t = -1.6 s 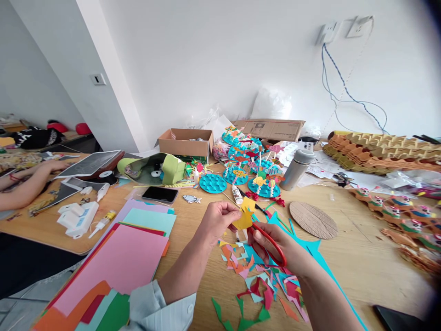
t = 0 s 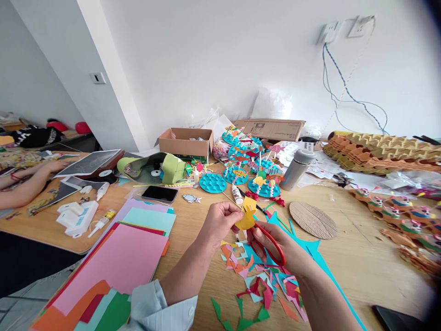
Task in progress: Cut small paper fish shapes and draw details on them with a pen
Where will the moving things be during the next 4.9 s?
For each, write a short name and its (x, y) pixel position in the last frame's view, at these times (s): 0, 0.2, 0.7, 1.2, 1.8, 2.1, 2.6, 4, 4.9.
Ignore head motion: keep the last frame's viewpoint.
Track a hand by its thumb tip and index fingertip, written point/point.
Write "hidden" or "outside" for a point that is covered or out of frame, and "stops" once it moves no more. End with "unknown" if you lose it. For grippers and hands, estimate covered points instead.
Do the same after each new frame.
small yellow paper piece: (247, 214) (247, 214) (247, 214) (247, 215) (246, 216) (247, 216) (247, 215) (241, 214) (235, 208)

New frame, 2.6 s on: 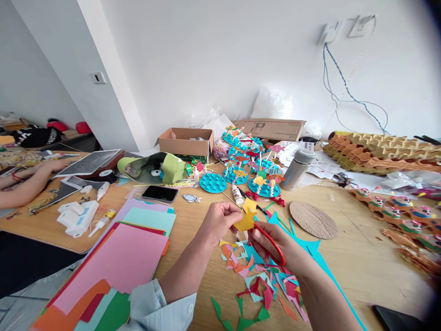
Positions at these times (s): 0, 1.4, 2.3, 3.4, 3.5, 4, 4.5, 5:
small yellow paper piece: (247, 215) (241, 214) (235, 208) stops

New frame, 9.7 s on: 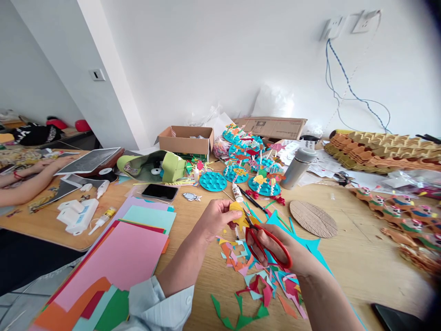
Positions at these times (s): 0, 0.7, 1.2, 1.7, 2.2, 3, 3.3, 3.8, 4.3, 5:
left hand: (245, 213)/(243, 217) (242, 208)/(238, 211) (246, 211)/(239, 207) (245, 210)/(238, 211) (246, 212)/(240, 213) stops
right hand: (258, 232)/(252, 246) (255, 230)/(251, 245) (256, 226)/(252, 242) (256, 234)/(253, 244) (254, 233)/(251, 242) (251, 230)/(253, 245) stops

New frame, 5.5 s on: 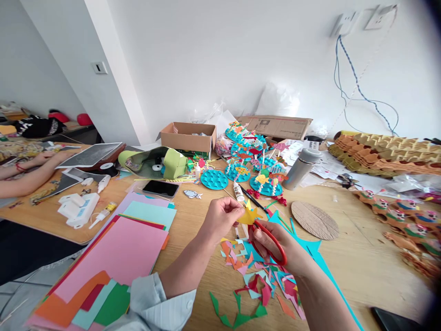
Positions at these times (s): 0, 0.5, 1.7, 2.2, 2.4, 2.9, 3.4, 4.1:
red-handled scissors: (262, 234) (261, 235) (287, 234) (285, 222) (290, 221) (283, 220) (277, 219) (267, 237)
small yellow paper piece: (248, 214) (246, 216) (252, 227) (255, 230) (257, 222) (252, 218) (251, 215) (247, 216)
left hand: (247, 209)/(243, 213) (247, 209)/(242, 212) (256, 220)/(250, 220) (263, 222)/(259, 226) (249, 199)/(256, 219) (265, 218)/(260, 219) (258, 213)/(255, 214) (251, 212)/(250, 215)
right hand: (253, 230)/(256, 244) (252, 230)/(255, 243) (282, 230)/(272, 239) (261, 226)/(266, 222) (265, 218)/(269, 218) (262, 217)/(266, 216) (259, 215)/(260, 219) (257, 233)/(256, 246)

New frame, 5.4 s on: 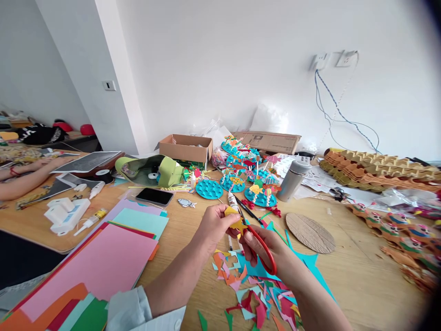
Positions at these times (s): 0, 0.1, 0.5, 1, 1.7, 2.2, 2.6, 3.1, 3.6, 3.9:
red-handled scissors: (255, 240) (255, 240) (255, 239) (255, 239) (256, 238) (259, 246) stops
left hand: (244, 215)/(239, 219) (243, 215)/(239, 219) (243, 215)/(239, 219) (246, 215)/(239, 219) (243, 217)/(240, 219) (241, 223)/(239, 227) stops
right hand: (242, 233)/(246, 249) (241, 233)/(246, 249) (240, 232)/(247, 250) (241, 232)/(247, 249) (243, 232)/(248, 250) (246, 243)/(253, 260) (247, 246)/(254, 261) (247, 247)/(253, 259) (246, 247)/(256, 259) (245, 248)/(257, 257)

